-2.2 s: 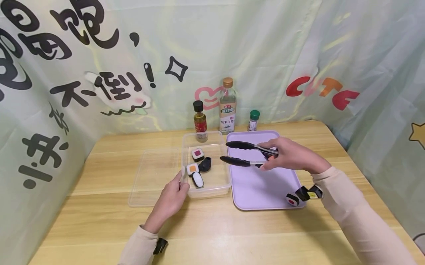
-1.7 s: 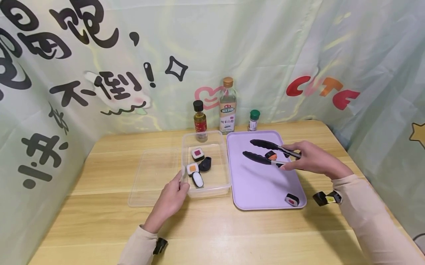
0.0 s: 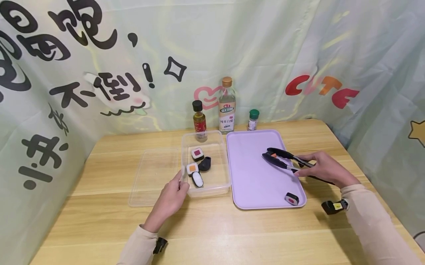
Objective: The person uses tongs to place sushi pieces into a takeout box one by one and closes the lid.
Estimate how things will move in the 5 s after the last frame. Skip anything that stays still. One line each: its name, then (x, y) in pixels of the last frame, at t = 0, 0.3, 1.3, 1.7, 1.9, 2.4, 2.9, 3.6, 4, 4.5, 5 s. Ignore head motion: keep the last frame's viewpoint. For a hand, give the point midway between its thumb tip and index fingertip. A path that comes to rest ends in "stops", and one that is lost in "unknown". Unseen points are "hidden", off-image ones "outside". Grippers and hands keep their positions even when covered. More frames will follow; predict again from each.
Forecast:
black and steel tongs: (297, 164) (298, 164) (287, 154) (276, 149) (269, 148) (254, 151) (240, 158) (229, 164) (229, 165) (228, 167) (244, 162)
sushi piece with orange topping: (272, 155) (271, 154) (262, 147) (249, 143) (243, 143) (226, 149) (215, 159) (211, 168) (211, 172) (211, 179) (211, 183)
right hand: (299, 166) (300, 166) (292, 157) (280, 152) (274, 151) (257, 153) (245, 159) (237, 165) (236, 167) (235, 168) (250, 162)

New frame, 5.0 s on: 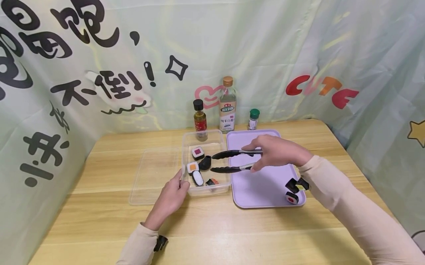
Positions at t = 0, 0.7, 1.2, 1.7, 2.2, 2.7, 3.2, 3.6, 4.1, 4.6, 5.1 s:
black and steel tongs: (244, 160) (285, 171) (306, 192) (318, 205) (322, 209) (321, 204) (310, 184) (301, 175) (285, 155) (265, 140) (241, 136)
small sushi roll with red center: (292, 198) (292, 198) (292, 198) (292, 198) (291, 198) (289, 195) (275, 184) (267, 174) (253, 158) (235, 146) (215, 144)
right hand: (250, 161) (293, 174) (314, 196) (327, 208) (334, 213) (332, 208) (319, 188) (309, 178) (293, 158) (272, 142) (248, 137)

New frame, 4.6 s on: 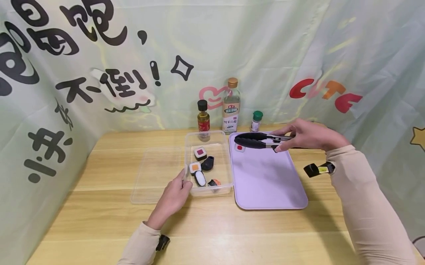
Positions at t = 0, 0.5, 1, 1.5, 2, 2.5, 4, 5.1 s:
black and steel tongs: (269, 141) (245, 137) (235, 139) (235, 140) (250, 138) (277, 143) (317, 162) (317, 163)
small sushi roll with red center: (240, 147) (219, 145) (214, 150) stops
right hand: (277, 144) (252, 138) (240, 140) (239, 141) (254, 141) (279, 144) (321, 157) (327, 160)

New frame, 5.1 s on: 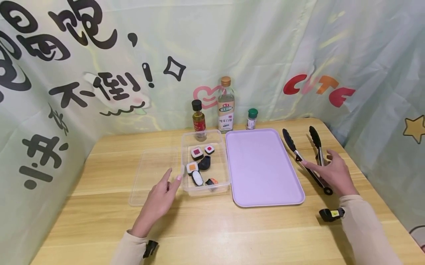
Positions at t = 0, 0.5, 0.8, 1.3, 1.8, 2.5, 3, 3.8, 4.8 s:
clear plastic lid: (154, 176) (154, 176) (154, 176) (154, 176) (154, 176) (155, 175) (152, 176) (149, 168) (192, 141)
left hand: (178, 172) (159, 176) (151, 179) (141, 184) (135, 189) (134, 194) (129, 198) (124, 195) (171, 168)
right hand: (322, 155) (311, 156) (282, 164) (220, 203) (185, 216) (176, 201) (172, 204) (176, 196) (221, 138)

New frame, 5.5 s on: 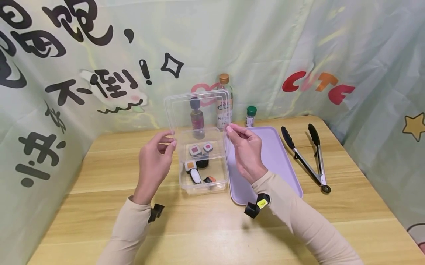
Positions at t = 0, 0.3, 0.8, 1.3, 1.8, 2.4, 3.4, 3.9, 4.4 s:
clear plastic lid: (199, 126) (200, 124) (201, 136) (202, 144) (203, 154) (203, 156) stops
left hand: (178, 138) (178, 135) (177, 141) (177, 145) (182, 150) (182, 157) (183, 160) (188, 140) (197, 135)
right hand: (233, 127) (234, 127) (233, 132) (231, 137) (229, 146) (227, 154) (226, 156) (219, 138) (209, 135)

